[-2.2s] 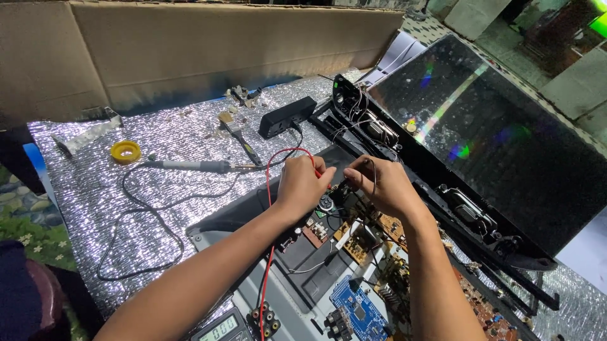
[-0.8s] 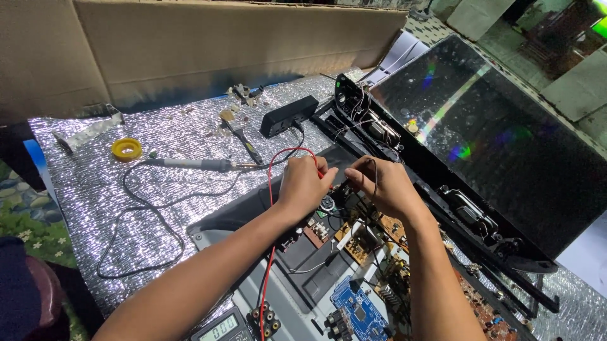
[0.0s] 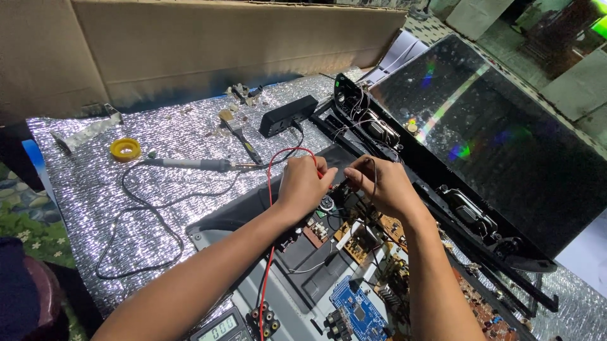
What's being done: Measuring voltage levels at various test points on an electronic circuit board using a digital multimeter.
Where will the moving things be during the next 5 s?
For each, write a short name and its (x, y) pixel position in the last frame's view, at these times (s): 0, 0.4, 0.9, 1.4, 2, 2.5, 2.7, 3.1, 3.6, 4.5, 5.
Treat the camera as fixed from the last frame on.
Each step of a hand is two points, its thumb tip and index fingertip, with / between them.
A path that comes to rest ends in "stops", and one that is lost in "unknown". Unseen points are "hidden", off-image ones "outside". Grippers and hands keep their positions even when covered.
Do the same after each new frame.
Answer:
red multimeter probe: (320, 174) (321, 175) (321, 174) (319, 172) (319, 172) (319, 173) (319, 173) (319, 173) (319, 172) (294, 148) (301, 157)
black multimeter probe: (347, 180) (347, 180) (347, 180) (348, 180) (349, 180) (349, 180) (348, 181) (348, 180) (354, 177) (361, 181) (377, 204)
left hand: (333, 173)/(324, 185) (334, 173)/(325, 183) (336, 174)/(326, 184) (337, 172)/(326, 183) (336, 172)/(326, 184) (336, 172)/(324, 183) (335, 172)/(325, 184) (334, 172)/(325, 183) (334, 171)/(326, 182) (314, 145)/(306, 157) (317, 156)/(311, 166)
right hand: (345, 170)/(346, 174) (346, 169)/(347, 174) (345, 169)/(346, 174) (345, 170)/(347, 175) (346, 169)/(347, 175) (347, 168)/(348, 174) (347, 168)/(349, 175) (346, 168)/(349, 175) (354, 166)/(355, 171) (357, 167)/(357, 169) (372, 195)/(372, 193)

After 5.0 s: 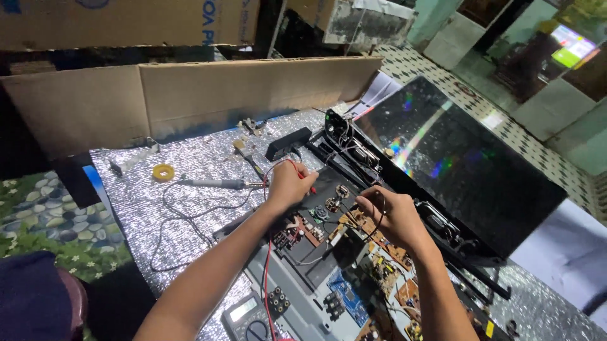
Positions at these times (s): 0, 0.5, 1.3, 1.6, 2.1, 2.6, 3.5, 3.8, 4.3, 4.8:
red multimeter probe: (303, 176) (300, 178) (338, 193) stops
black multimeter probe: (359, 207) (352, 210) (386, 211) (382, 207) (381, 205) stops
left hand: (314, 175)/(310, 183) (311, 178)/(307, 185) (353, 191)/(345, 198) (352, 189)/(345, 196) (357, 193)/(351, 199) (357, 192)/(351, 200) (354, 189)/(349, 196) stops
right hand: (356, 201)/(356, 201) (347, 203)/(348, 205) (376, 205)/(376, 204) (369, 201)/(370, 198) (370, 197)/(369, 197) (369, 199)/(369, 198) (371, 195)/(370, 196) (373, 192)/(371, 195) (372, 195)/(371, 197) (385, 191)/(383, 199)

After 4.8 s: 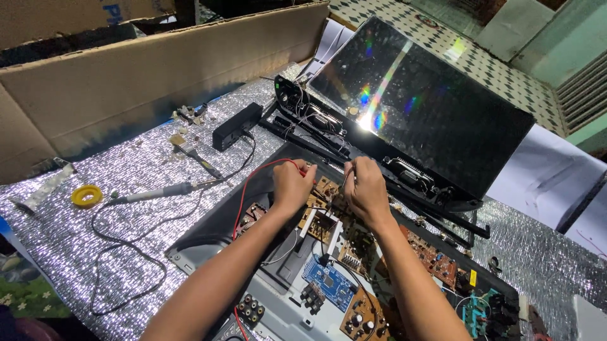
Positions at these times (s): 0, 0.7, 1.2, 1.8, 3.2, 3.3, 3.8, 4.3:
black multimeter probe: (348, 176) (334, 183) (335, 176) (337, 179) stops
right hand: (348, 164)/(349, 172) (327, 176)/(331, 180) (334, 168)/(332, 167) (334, 166)/(332, 163) (334, 175)/(333, 171) (334, 174)/(333, 171) (331, 171)/(331, 169) (329, 176)/(330, 173)

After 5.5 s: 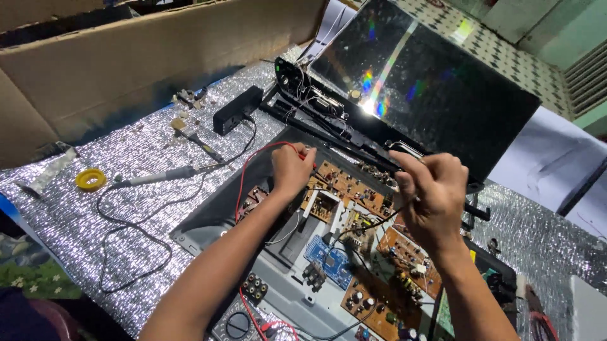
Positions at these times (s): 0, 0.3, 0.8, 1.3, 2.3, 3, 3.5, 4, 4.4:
black multimeter probe: (414, 189) (475, 222) (526, 226) (586, 231) (356, 159) stops
right hand: (402, 176)/(392, 155) (467, 199)/(460, 176) outside (574, 251)/(553, 231) (342, 151)/(339, 153) stops

